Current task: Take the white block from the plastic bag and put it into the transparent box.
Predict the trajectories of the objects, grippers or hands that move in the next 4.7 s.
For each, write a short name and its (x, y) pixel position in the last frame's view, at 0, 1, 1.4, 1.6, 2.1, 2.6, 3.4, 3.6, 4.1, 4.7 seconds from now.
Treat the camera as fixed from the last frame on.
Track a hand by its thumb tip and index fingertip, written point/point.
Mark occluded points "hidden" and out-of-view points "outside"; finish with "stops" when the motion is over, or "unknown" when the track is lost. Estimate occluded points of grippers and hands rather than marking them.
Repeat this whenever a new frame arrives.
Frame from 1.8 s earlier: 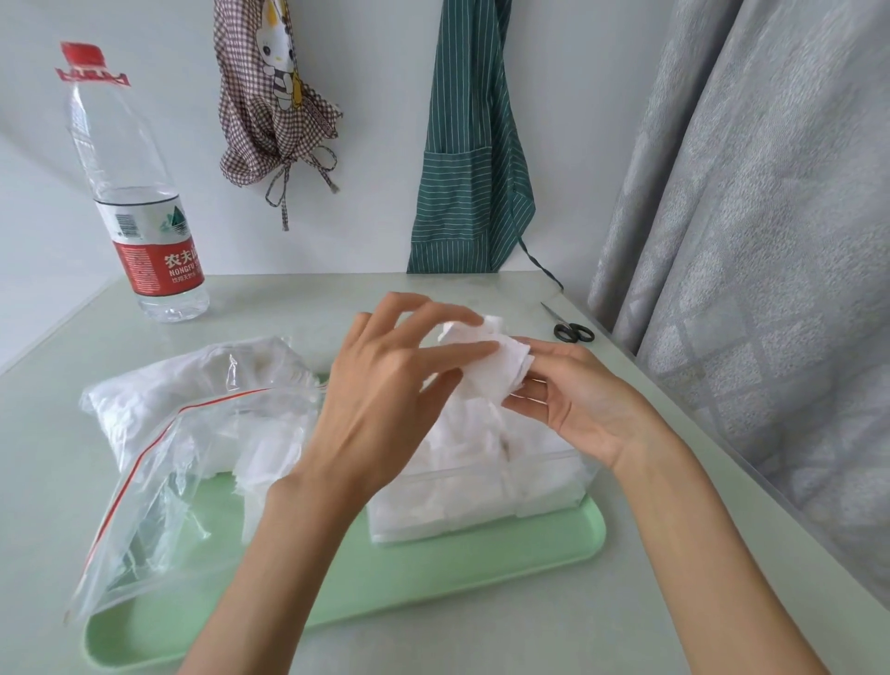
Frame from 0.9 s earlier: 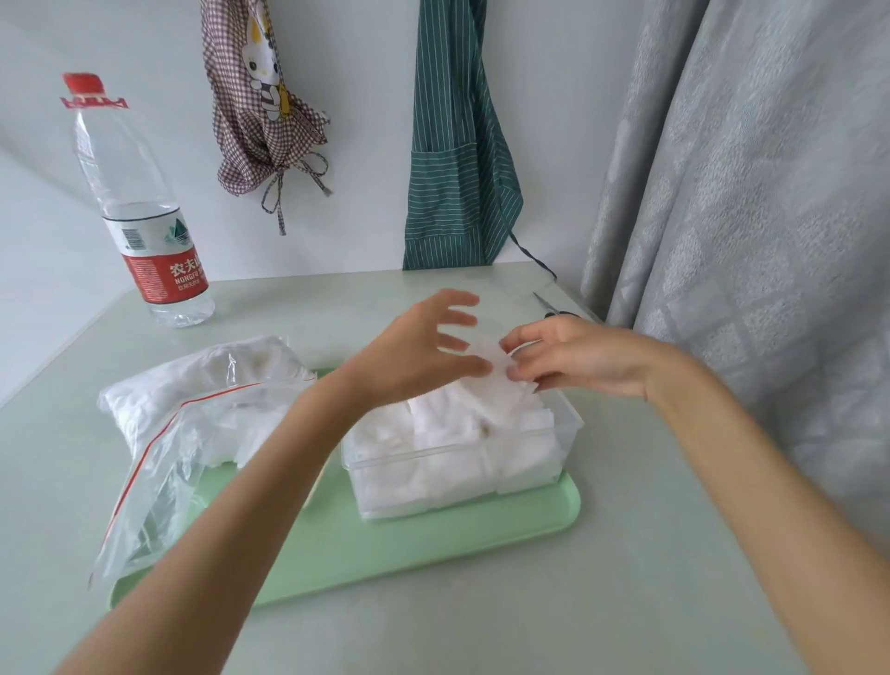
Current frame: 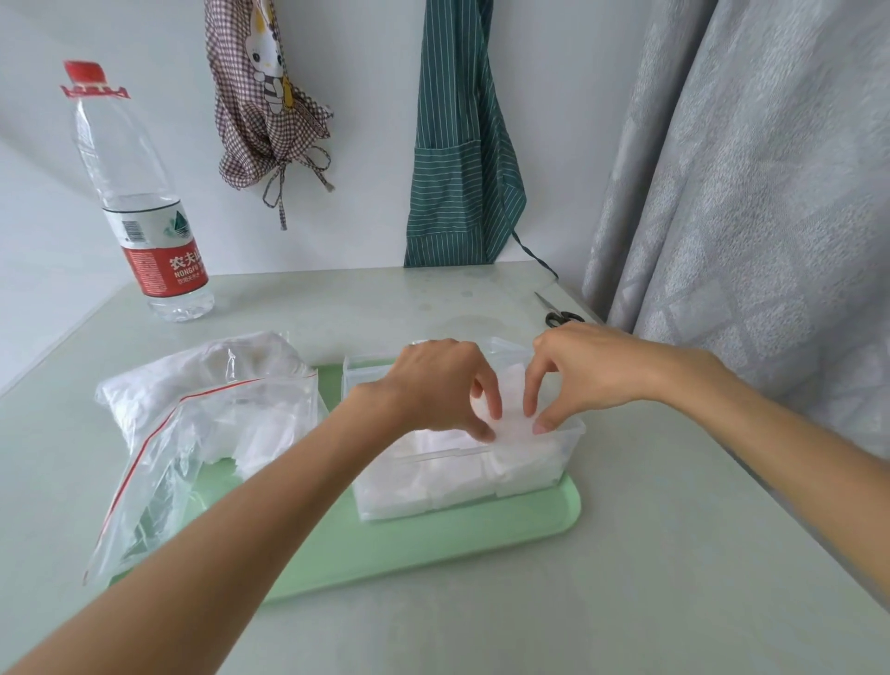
clear zip bag with red seal: (197, 429) (197, 429) (207, 444) (218, 437) (206, 446) (187, 445) stops
white cotton pad stack: hidden (269, 444) (269, 444) (269, 444) (249, 433) (277, 309) (302, 340) (300, 339) (313, 335) (484, 319)
left hand: (507, 431)/(502, 405) (226, 437)/(189, 340) (194, 369)/(195, 397) (203, 373)/(197, 403) (211, 381)/(211, 368) (187, 321)/(191, 307) (265, 330)/(250, 327) (264, 335)/(252, 308) (278, 317)/(284, 320) (392, 390)/(399, 384)
right hand: (525, 433)/(521, 414) (290, 429)/(271, 415) (279, 418)/(270, 422) (242, 424)/(282, 425) (244, 438)/(259, 429) (280, 339)/(286, 297) (306, 334)/(285, 324) (307, 333)/(292, 326) (339, 327)/(323, 323) (494, 312)/(478, 306)

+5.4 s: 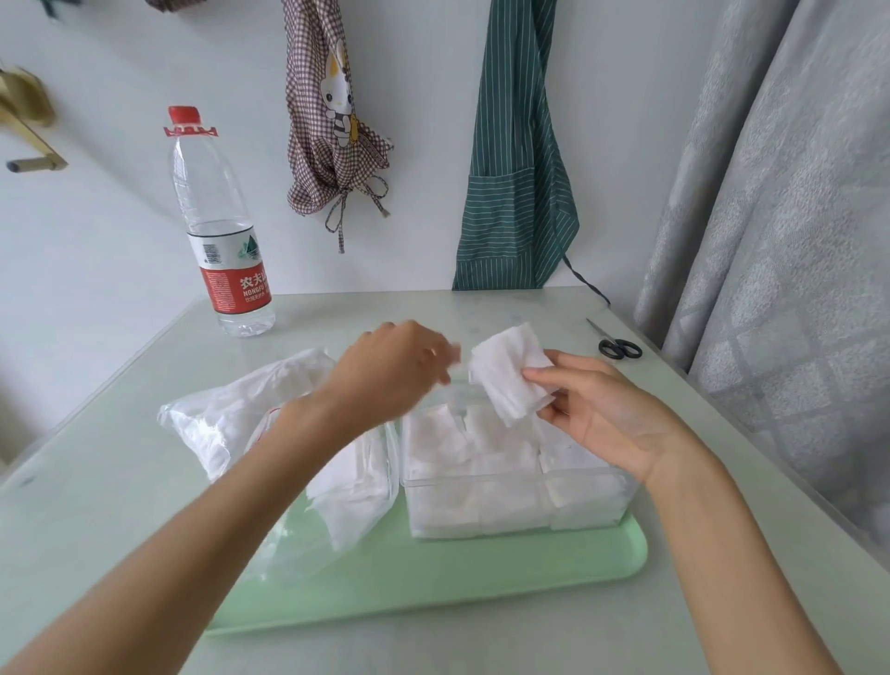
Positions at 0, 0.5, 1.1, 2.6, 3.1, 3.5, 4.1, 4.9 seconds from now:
clear zip bag with red seal: (271, 438) (271, 438) (271, 438) (269, 462) (275, 459) (260, 444) stops
white cotton pad stack: (512, 372) (456, 402) (445, 433) stops
white cotton pad stack: hidden hidden hidden (323, 475) (330, 430) (402, 374) (459, 333) (459, 353)
left hand: (456, 350)/(464, 363) (441, 382)/(431, 384) (441, 425)/(433, 398) (286, 418)/(277, 400) (288, 423)/(275, 393) (312, 313)/(330, 331) (455, 341)/(450, 341) (457, 333)/(470, 340)
right hand: (518, 376)/(510, 365) (469, 393)/(483, 369) (457, 424)/(450, 409) (342, 463)/(349, 463) (340, 427)/(364, 443) (448, 373)/(429, 378) (487, 341)/(471, 332) (500, 358)/(507, 319)

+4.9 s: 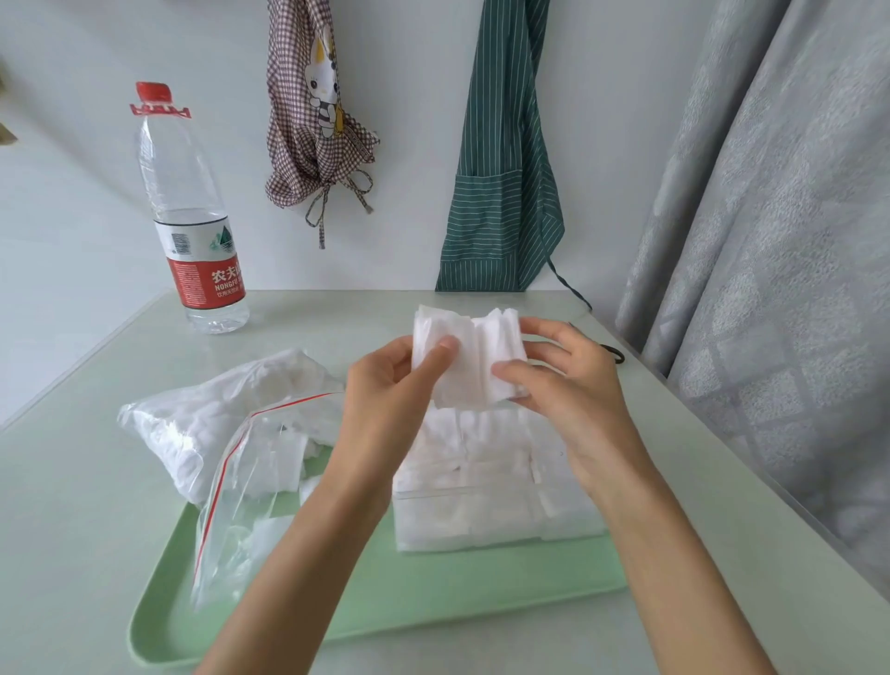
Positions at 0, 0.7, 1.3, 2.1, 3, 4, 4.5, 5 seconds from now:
white cotton pad stack: (452, 356) (402, 342) (393, 335) (426, 350) (468, 358) (472, 362) (479, 361) (487, 369)
white cotton pad stack: (498, 355) (537, 360) (484, 428) (498, 436) stops
left hand: (451, 336)/(464, 344) (394, 318)/(402, 324) (387, 306)/(395, 314) (420, 324)/(433, 333) (443, 341)/(463, 359) (468, 350)/(490, 364) (447, 350)/(471, 350) (452, 357)/(477, 369)
right hand: (494, 363)/(503, 323) (529, 363)/(522, 336) (489, 423)/(468, 405) (508, 330)/(493, 348) (488, 349)/(505, 347) (484, 357)/(496, 356) (560, 318)/(566, 318) (506, 346)/(513, 340)

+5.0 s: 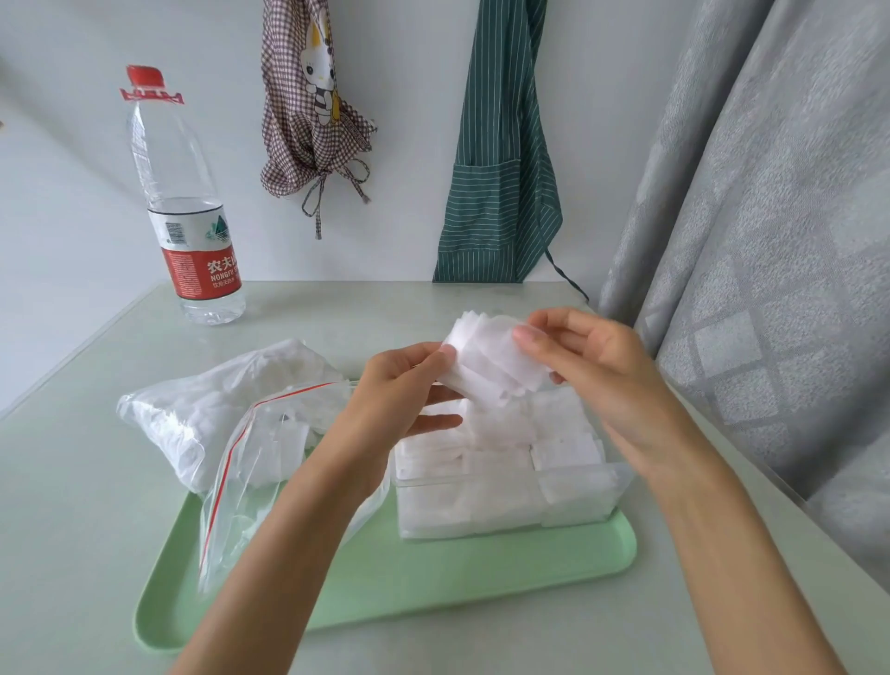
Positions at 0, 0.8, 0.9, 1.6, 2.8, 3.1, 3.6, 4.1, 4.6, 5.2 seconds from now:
white cotton pad stack: (489, 356) (505, 359) (511, 354) (521, 373) (439, 416) (450, 422) (459, 433) (461, 435) (409, 431) (409, 431)
left hand: (454, 345)/(479, 357) (476, 355)/(503, 355) (479, 355)/(501, 357) (485, 368)/(506, 371) (425, 390)/(428, 380) (445, 407)/(447, 378) (435, 402)/(464, 389) (465, 430)/(458, 397) (288, 407)/(215, 325) (199, 353)/(199, 373)
right hand: (510, 333)/(516, 327) (503, 350)/(529, 355) (511, 345)/(532, 343) (630, 303)/(633, 290) (422, 407)/(458, 384) (468, 372)/(472, 365) (472, 448)/(458, 416) (477, 441)/(466, 417) (425, 396)/(405, 379) (330, 441)/(314, 427)

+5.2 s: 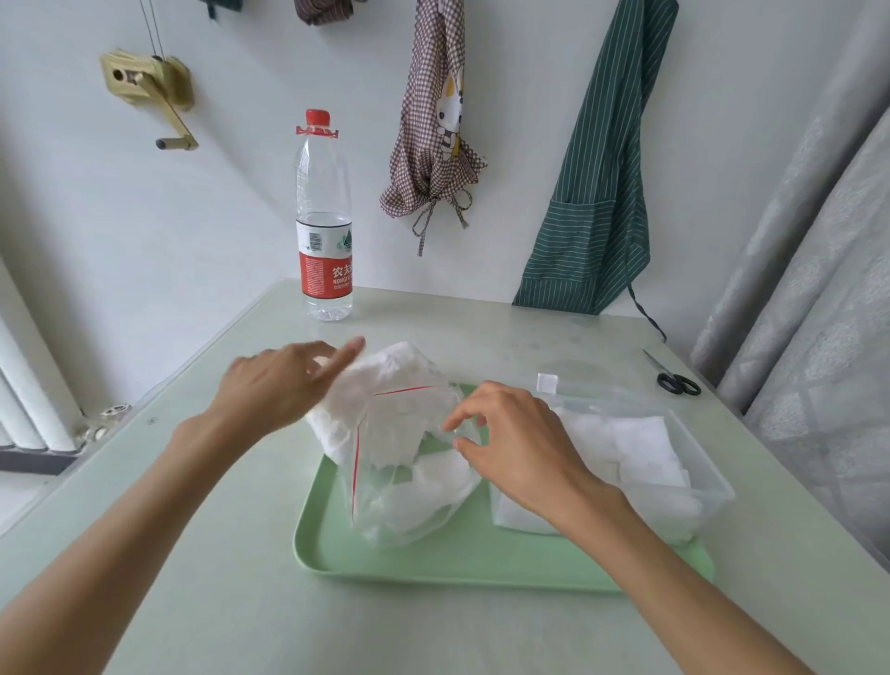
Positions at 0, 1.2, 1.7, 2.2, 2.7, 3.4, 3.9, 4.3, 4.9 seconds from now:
clear zip bag with red seal: (392, 438) (400, 412) (397, 436) (387, 436) (385, 431) (398, 424) stops
white cotton pad stack: hidden hidden hidden hidden (396, 502) (563, 379) (602, 373) (604, 371) (617, 374)
left hand: (363, 344)/(347, 360) (390, 272)/(390, 271) (393, 332)/(375, 318) (363, 385)/(344, 390) (371, 403)/(364, 375) (565, 378)/(547, 364) (566, 350)/(567, 371) (611, 363)/(599, 358) (623, 362)/(587, 357)
right hand: (452, 430)/(438, 417) (484, 420)/(473, 424) (480, 407)/(469, 410) (414, 458)/(414, 445) (395, 483)/(404, 457) (548, 383)/(575, 400) (617, 379)/(609, 374) (594, 374)/(583, 363) (626, 367)/(601, 363)

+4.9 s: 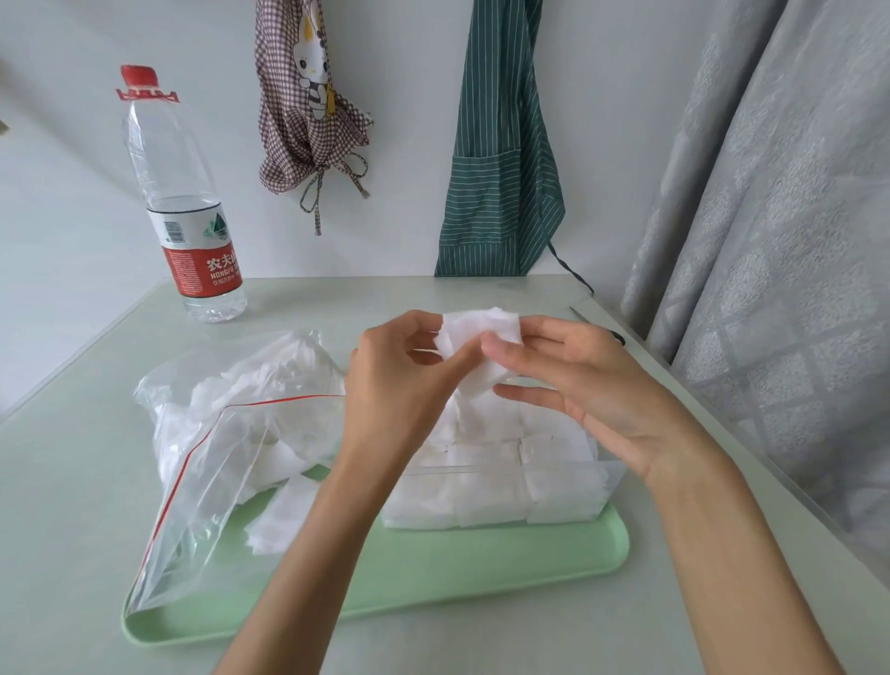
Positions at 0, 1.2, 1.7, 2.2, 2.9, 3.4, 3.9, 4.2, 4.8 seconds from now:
white cotton pad stack: (478, 348) (547, 421) (543, 410) stops
white cotton pad stack: (284, 516) (284, 516) (284, 516) (299, 510) (366, 408) (475, 361) (469, 367) (454, 350) (563, 337)
left hand: (498, 331)/(463, 329) (517, 386)/(528, 381) (231, 489)/(254, 429) (291, 595)/(259, 417) (251, 405)/(265, 350) (446, 363)/(449, 360) (460, 346)/(455, 334) (440, 337)/(452, 341) (454, 457)/(451, 415)
right hand: (489, 338)/(473, 335) (552, 425)/(537, 406) (302, 464)/(285, 466) (294, 521)/(321, 482) (379, 415)/(365, 426) (506, 325)/(476, 364) (474, 412)/(479, 361) (495, 383)/(468, 363) (580, 337)/(583, 294)

